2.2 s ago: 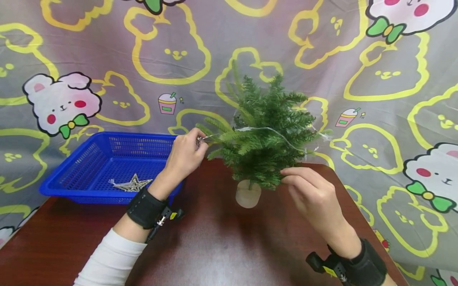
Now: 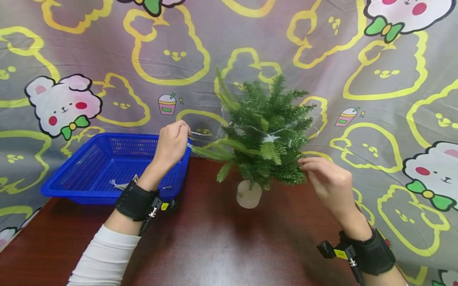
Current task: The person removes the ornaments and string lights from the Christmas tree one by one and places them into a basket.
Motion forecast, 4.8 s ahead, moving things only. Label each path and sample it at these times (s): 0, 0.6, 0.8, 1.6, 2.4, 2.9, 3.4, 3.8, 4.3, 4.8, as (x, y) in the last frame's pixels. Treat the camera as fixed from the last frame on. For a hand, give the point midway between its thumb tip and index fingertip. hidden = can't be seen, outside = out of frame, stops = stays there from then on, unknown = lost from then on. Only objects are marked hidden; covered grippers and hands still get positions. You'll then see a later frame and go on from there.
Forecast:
star string lights: (218, 135) (218, 132) (219, 132) (219, 132) (219, 131) (218, 128) (218, 125) stops
left hand: (186, 129) (195, 138) (197, 136) (199, 137) (197, 138) (202, 135) (198, 139) (196, 138) (190, 136) (196, 122)
right hand: (303, 168) (303, 167) (303, 168) (299, 176) (258, 180) (263, 176) (275, 177) (285, 176) (291, 174) (296, 172)

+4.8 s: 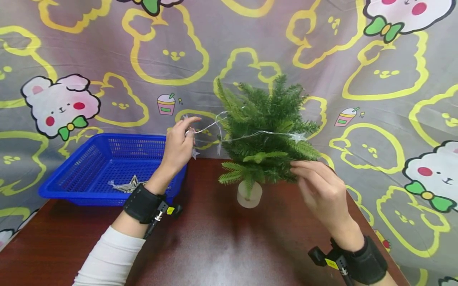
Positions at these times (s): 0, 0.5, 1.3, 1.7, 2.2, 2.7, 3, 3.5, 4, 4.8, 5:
star string lights: (216, 124) (217, 125) (217, 123) (217, 123) (218, 124) (219, 126) (220, 128) (224, 130) (227, 131) (235, 134) (238, 134)
left hand: (195, 122) (198, 134) (197, 129) (200, 123) (203, 130) (206, 134) (209, 134) (207, 133) (207, 139) (206, 119) (203, 115)
right hand: (297, 171) (301, 170) (300, 172) (280, 183) (237, 189) (238, 189) (247, 192) (261, 193) (268, 193) (283, 192) (285, 191)

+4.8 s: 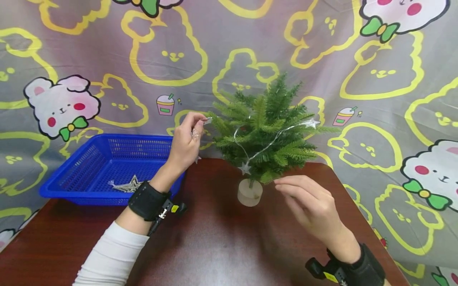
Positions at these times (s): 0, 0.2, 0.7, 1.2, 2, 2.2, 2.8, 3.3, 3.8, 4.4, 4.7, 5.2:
star string lights: (233, 133) (236, 133) (236, 133) (205, 123) (199, 123) stops
left hand: (204, 119) (201, 115) (199, 112) (199, 109) (192, 107) (194, 108) (201, 111) (204, 116) (206, 119) (206, 124) stops
right hand: (279, 190) (282, 188) (287, 188) (292, 188) (304, 180) (306, 178) (312, 172) (314, 171) (307, 172) (253, 185) (244, 183) (248, 182)

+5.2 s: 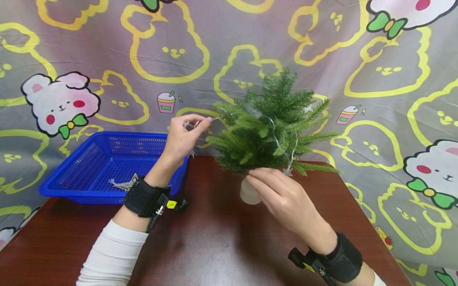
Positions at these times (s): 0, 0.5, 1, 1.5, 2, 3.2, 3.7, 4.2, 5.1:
star string lights: (200, 124) (205, 120) (204, 114) (203, 116) (204, 121) (201, 131) stops
left hand: (211, 122) (209, 118) (204, 109) (195, 107) (186, 113) (192, 110) (202, 121) (202, 132) (201, 126)
right hand: (252, 182) (267, 182) (272, 181) (276, 181) (284, 180) (294, 177) (296, 175) (298, 174) (302, 170)

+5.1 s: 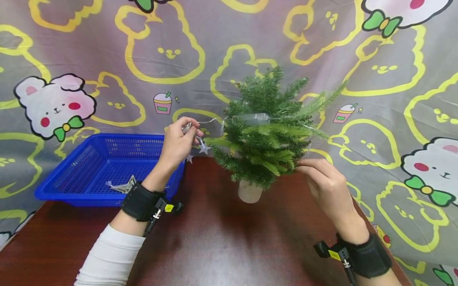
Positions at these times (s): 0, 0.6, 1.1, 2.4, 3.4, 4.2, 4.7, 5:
left hand: (197, 126) (195, 128) (197, 129) (191, 126) (196, 119) (213, 130) (211, 122) (213, 117)
right hand: (299, 169) (300, 173) (249, 199) (246, 190) (266, 190) (280, 187) (289, 184) (289, 184)

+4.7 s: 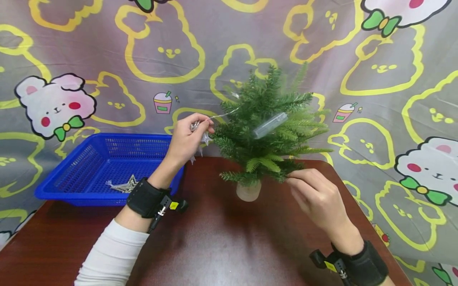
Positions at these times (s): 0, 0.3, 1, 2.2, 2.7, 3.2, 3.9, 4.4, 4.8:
star string lights: (203, 124) (202, 123) (201, 124) (200, 121) (200, 112) (196, 104) (196, 102) (204, 106) (210, 112)
left hand: (211, 122) (212, 117) (213, 117) (213, 115) (219, 109) (213, 96) (205, 94) (214, 92) (226, 109)
right hand: (288, 183) (288, 183) (260, 194) (237, 192) (241, 194) (247, 194) (260, 194) (272, 191) (277, 190)

